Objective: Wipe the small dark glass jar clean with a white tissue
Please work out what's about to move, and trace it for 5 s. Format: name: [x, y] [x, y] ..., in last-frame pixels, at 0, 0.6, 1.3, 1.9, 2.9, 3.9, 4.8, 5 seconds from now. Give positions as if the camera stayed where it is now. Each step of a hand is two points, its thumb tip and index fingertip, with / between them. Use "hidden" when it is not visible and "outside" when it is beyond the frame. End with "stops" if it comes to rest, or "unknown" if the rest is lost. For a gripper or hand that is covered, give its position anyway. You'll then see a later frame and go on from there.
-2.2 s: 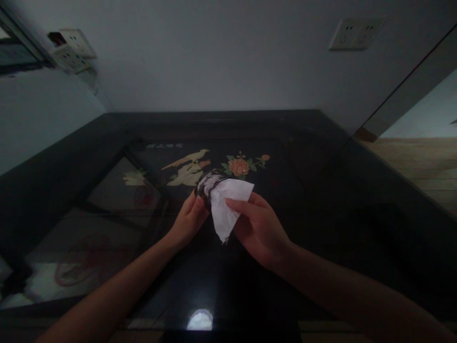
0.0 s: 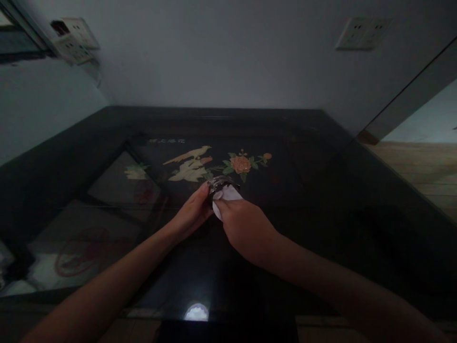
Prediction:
white tissue: [225, 199] [242, 196] [232, 201] [237, 193] [230, 202] [237, 199] [226, 198] [223, 199]
left hand: [211, 183]/[223, 182] [215, 184]/[226, 186] [205, 185]/[218, 178] [208, 182]/[222, 182] [206, 184]/[217, 180] [212, 181]/[227, 188] [202, 181]/[214, 176] [205, 181]/[217, 178]
right hand: [223, 212]/[214, 210] [227, 212]/[225, 196] [225, 187]/[220, 184] [223, 207]/[221, 195] [220, 193]/[211, 198] [225, 213]/[221, 199] [215, 204]/[209, 200] [221, 210]/[218, 210]

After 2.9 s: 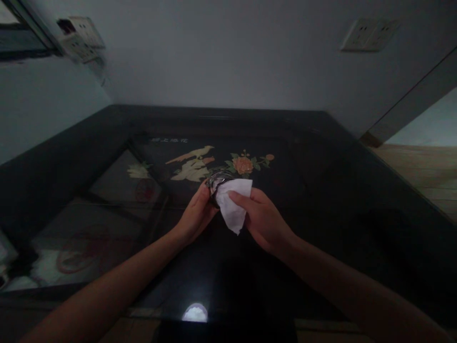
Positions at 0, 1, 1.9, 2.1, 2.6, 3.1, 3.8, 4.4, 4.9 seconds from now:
small dark glass jar: [220, 187] [220, 196] [219, 183] [221, 186] [220, 193] [222, 189] [222, 189] [222, 190] [218, 185]
white tissue: [234, 202] [240, 199] [230, 198] [226, 198] [241, 193] [226, 199] [226, 200] [244, 196] [228, 201]
left hand: [210, 183]/[221, 179] [216, 181]/[230, 188] [206, 180]/[218, 176] [209, 180]/[220, 177] [215, 182]/[225, 184] [213, 181]/[222, 183] [211, 182]/[222, 181] [216, 184]/[226, 183] [205, 179]/[217, 178]
right hand: [225, 193]/[216, 198] [228, 213]/[224, 199] [219, 204]/[213, 199] [224, 210]/[221, 210] [227, 209]/[224, 189] [226, 211]/[219, 214] [225, 212]/[224, 217] [228, 211]/[226, 195] [219, 206]/[205, 195]

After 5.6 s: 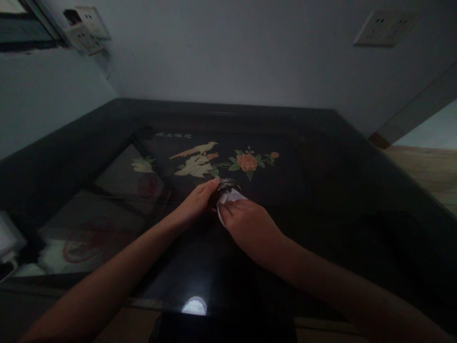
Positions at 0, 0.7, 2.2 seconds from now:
right hand: [227, 216]/[220, 211] [216, 222]/[211, 209] [225, 215]/[222, 211]

